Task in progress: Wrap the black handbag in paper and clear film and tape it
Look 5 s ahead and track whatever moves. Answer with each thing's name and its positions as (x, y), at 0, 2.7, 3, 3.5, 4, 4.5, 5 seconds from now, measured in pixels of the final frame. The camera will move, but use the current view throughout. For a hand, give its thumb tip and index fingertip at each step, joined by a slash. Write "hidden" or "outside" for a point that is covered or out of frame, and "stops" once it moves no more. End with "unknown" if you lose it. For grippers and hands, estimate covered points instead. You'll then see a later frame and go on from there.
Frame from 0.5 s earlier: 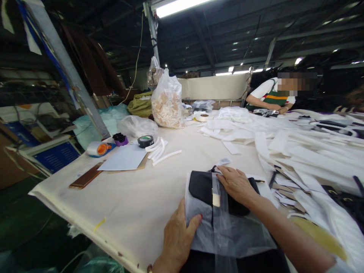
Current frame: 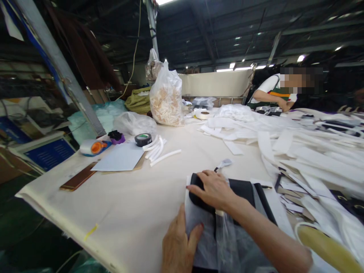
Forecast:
black handbag in paper and film: (229, 227) (223, 240) (187, 210) (180, 244) (184, 251) (187, 234) (188, 229)
left hand: (194, 225)/(183, 206) (197, 229)/(197, 223) (165, 195)/(155, 181) (225, 251)/(219, 223) outside/(222, 244) (179, 214)/(185, 197) (173, 190)/(181, 173)

